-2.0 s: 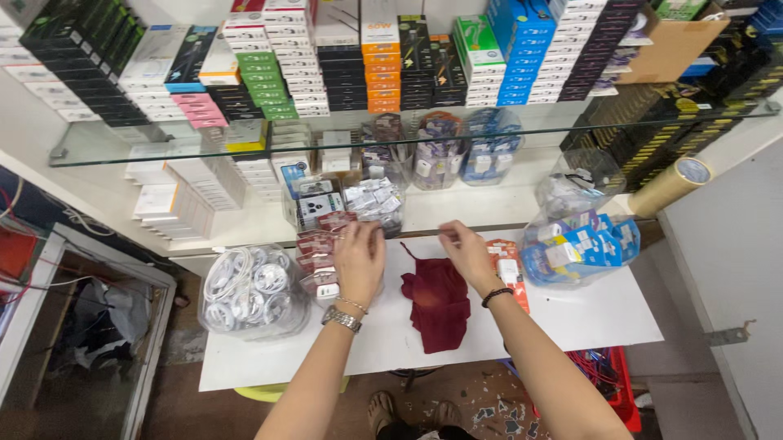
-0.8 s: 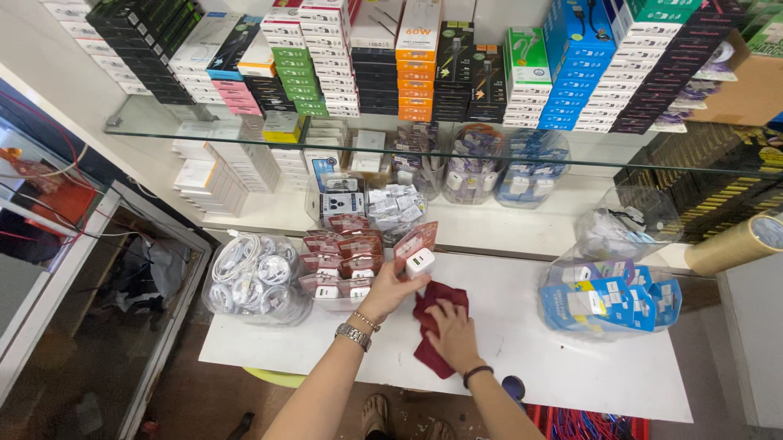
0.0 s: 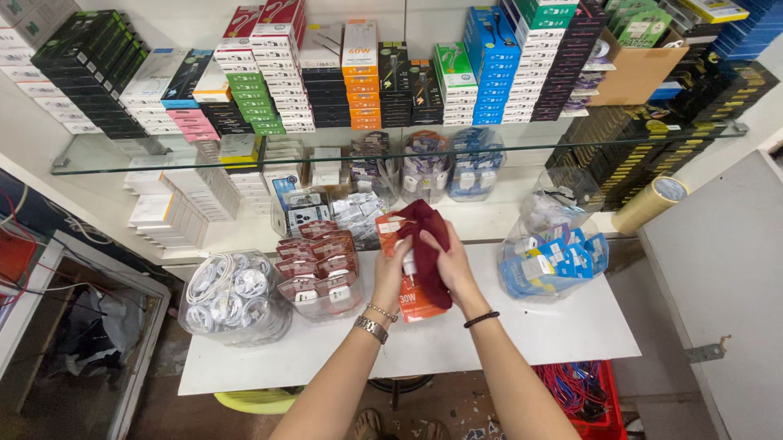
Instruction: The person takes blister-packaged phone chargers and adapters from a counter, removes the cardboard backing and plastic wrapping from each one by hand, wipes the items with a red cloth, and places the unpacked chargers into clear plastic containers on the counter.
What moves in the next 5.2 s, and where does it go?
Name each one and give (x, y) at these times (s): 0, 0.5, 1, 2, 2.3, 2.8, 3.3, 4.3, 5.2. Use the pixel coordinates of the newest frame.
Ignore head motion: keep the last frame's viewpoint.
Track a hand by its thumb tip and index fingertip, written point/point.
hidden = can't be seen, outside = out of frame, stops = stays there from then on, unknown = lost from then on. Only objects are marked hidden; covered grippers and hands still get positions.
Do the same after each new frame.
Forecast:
dark red cloth: (427, 248) (403, 268) (441, 273) (420, 318) stops
orange charger blister pack: (407, 271) (411, 269) (414, 268) (368, 190) (347, 224) (346, 246) stops
left hand: (409, 240)/(415, 238) (375, 242)/(400, 234) (428, 254)/(405, 244) (356, 260)/(345, 246) (362, 268)/(354, 263) (360, 271)/(353, 264) (329, 237)/(329, 225) (328, 226)/(328, 224) (331, 228)/(334, 222)
right hand: (425, 238)/(427, 220) (402, 267)/(408, 239) (452, 250)/(440, 245) (399, 167)/(397, 162) (361, 198)/(362, 193) (358, 237)/(355, 229) (363, 228)/(354, 222) (367, 239)/(366, 239) (359, 231)/(353, 227)

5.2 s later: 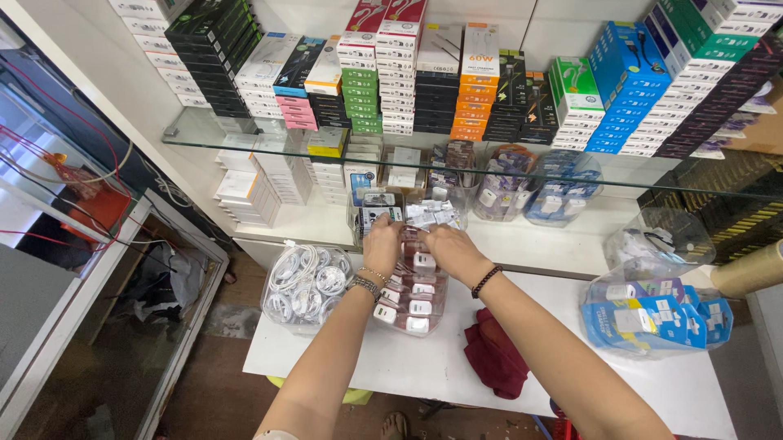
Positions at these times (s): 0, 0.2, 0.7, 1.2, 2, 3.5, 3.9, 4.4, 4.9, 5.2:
orange charger blister pack: (422, 258) (424, 242) (440, 229) (432, 224) (427, 234) (416, 247) hidden hidden hidden hidden
left hand: (398, 233)/(401, 228) (393, 234)/(396, 231) (387, 238)/(394, 229) (390, 242)/(397, 237) (388, 253)/(398, 243) (398, 250)/(403, 233) (403, 248)/(404, 223) (408, 260)/(411, 233) (383, 258)/(374, 233) (384, 257)/(383, 248)
right hand: (429, 244)/(423, 238) (437, 224)/(432, 216) (455, 215)/(456, 210) (447, 207)/(444, 202) (439, 217)/(439, 214) (427, 246)/(429, 242) (430, 242)/(432, 222) (414, 257)/(419, 232) (441, 255)/(452, 237) (451, 264)/(441, 265)

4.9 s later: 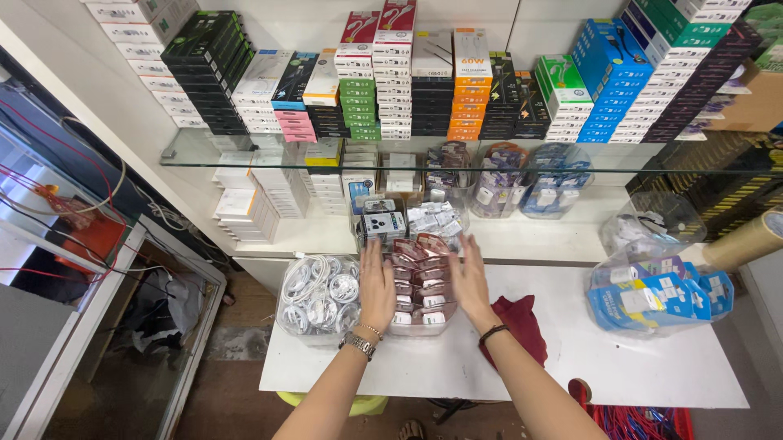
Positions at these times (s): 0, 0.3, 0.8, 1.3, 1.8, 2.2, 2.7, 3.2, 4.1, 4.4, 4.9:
clear tub of orange charger packs: (420, 287) (427, 284) (463, 281) (533, 238) (550, 234) (559, 238) (545, 245) (515, 243) (611, 218) (760, 212) outside
clear tub with scissors and white adapters: (648, 230) (648, 230) (648, 230) (648, 230) (648, 230) (648, 230) (638, 243) (578, 241) hidden hidden (584, 239)
left hand: (392, 261)/(380, 238) (392, 260)/(389, 252) (419, 269)/(427, 267) (483, 240)/(478, 225) (491, 229)/(495, 223) (510, 236)/(513, 230) (496, 230)/(497, 228) (470, 234)/(473, 229) (533, 211)/(529, 200) (634, 214)/(639, 189) (687, 245)/(706, 216)
right hand: (448, 254)/(456, 235) (459, 262)/(447, 265) (480, 296)/(486, 270) (541, 272)/(546, 245) (553, 248)/(555, 238) (663, 256)/(691, 255) (638, 278)/(640, 259) (591, 269)/(589, 257) (654, 224)/(644, 205) outside outside

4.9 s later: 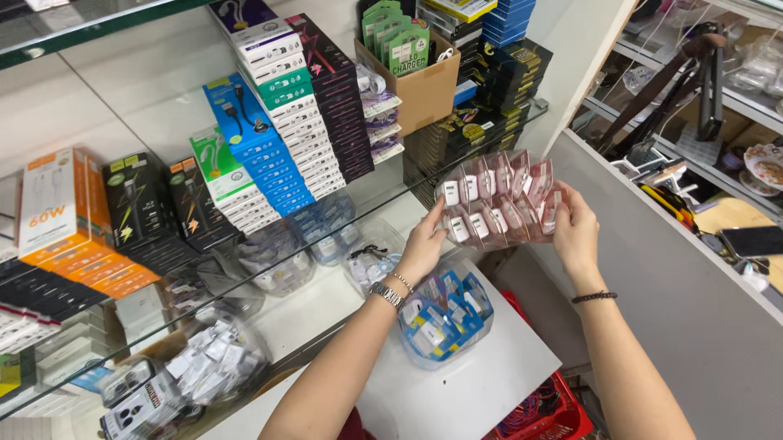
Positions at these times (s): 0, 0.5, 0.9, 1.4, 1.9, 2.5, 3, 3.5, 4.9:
clear tub of orange charger packs: (498, 202) (456, 211) (426, 219) (390, 194) (387, 191) (381, 196) (368, 197) stops
clear tub with scissors and white adapters: (376, 260) (376, 260) (366, 262) (368, 267) (365, 273) (371, 269) (391, 253) stops
clear tub for blue charger packs: (444, 315) (444, 315) (444, 315) (444, 315) (444, 315) (444, 315) (444, 315) (444, 315) (237, 387)
bunch of blue and purple charger packs: (445, 315) (445, 315) (445, 315) (445, 315) (445, 315) (445, 315) (445, 315) (445, 315) (263, 355)
left hand: (442, 230)/(441, 196) (412, 233)/(419, 217) (397, 278)/(398, 267) (396, 303)/(375, 265) (365, 315)/(380, 302) (371, 306)/(384, 291) (395, 281)/(403, 275) (373, 291)/(368, 269) (234, 385)/(200, 368)
right hand: (563, 205)/(558, 185) (501, 214)/(496, 206) (464, 219)/(460, 210) (404, 201)/(403, 203) (401, 186)/(394, 185) (390, 201)/(388, 191) (412, 242)/(412, 233) (422, 230)/(419, 221) (331, 318)/(316, 294)

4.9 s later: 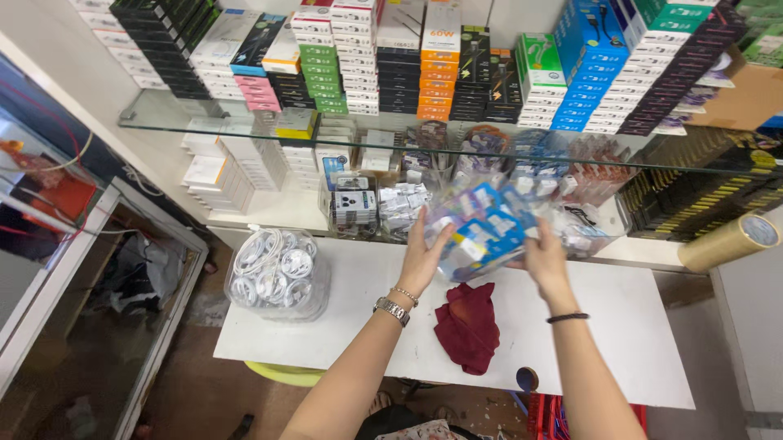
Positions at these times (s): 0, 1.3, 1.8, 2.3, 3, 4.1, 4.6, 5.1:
dark red cloth: (467, 326) (467, 326) (467, 326) (467, 326) (467, 326) (529, 312) (550, 309) (485, 258)
clear tub for blue charger packs: (480, 229) (367, 266) stops
bunch of blue and purple charger packs: (481, 226) (384, 263) (377, 245) (370, 218) (479, 276) (456, 303) stops
blue charger blister pack: hidden hidden hidden hidden (369, 268) (360, 256) (354, 243) (466, 270)
left hand: (446, 232)/(424, 207) (384, 264)/(388, 243) (374, 224)/(376, 210) (364, 186)/(361, 173) (486, 233)/(482, 221) (367, 214)/(369, 207) (351, 226)/(354, 238) (459, 259)/(474, 252)
right hand: (527, 240)/(524, 216) (427, 250)/(424, 232) (385, 232)/(389, 199) (376, 237)/(409, 179) (496, 271)/(502, 247) (497, 316)/(521, 280) (540, 305)/(555, 279) (478, 247)/(492, 225)

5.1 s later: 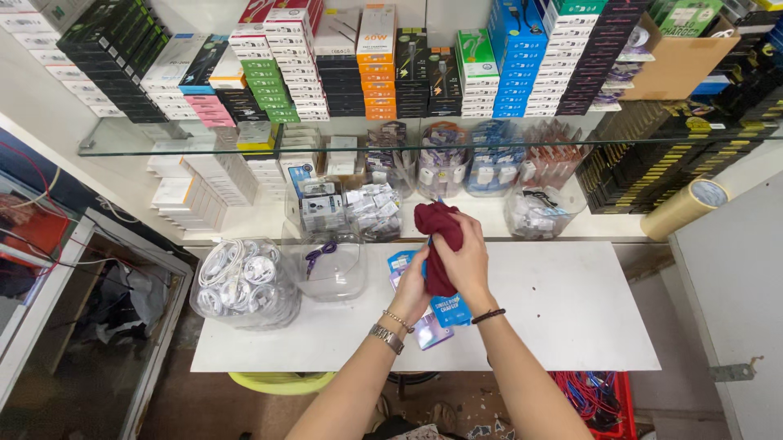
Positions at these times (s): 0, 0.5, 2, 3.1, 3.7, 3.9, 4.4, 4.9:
dark red cloth: (439, 244) (449, 249) (492, 256) (512, 295) stops
blue charger blister pack: (429, 260) (434, 266) (449, 254) (333, 211) (338, 214) (333, 211) (322, 217) (318, 249)
left hand: (423, 250)/(438, 243) (440, 266)/(442, 242) (433, 263)/(434, 250) (302, 231)/(307, 221) (306, 236)/(304, 223) (297, 232)/(290, 218) (318, 228)/(315, 227) (306, 231)/(308, 219)
right hand: (431, 235)/(444, 213) (447, 238)/(449, 228) (494, 245)/(490, 240) (364, 188)/(362, 181) (360, 193)/(359, 186) (369, 193)/(370, 185) (343, 212)/(344, 186) (326, 227)/(332, 224)

